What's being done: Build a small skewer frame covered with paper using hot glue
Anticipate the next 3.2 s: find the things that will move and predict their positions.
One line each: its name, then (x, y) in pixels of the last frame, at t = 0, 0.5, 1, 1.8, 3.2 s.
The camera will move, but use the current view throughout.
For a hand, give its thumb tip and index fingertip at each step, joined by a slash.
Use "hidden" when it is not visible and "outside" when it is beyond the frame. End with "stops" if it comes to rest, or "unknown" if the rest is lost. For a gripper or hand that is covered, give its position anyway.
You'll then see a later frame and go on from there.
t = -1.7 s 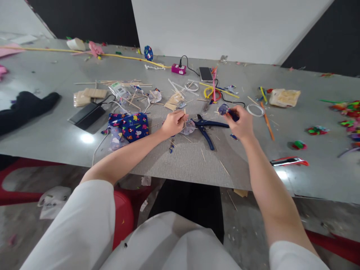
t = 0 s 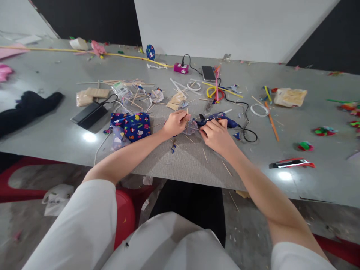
right hand: (202, 130)/(201, 134) (200, 133)/(199, 137) (197, 133)/(199, 139) (196, 135)/(197, 140) (197, 134)/(195, 133)

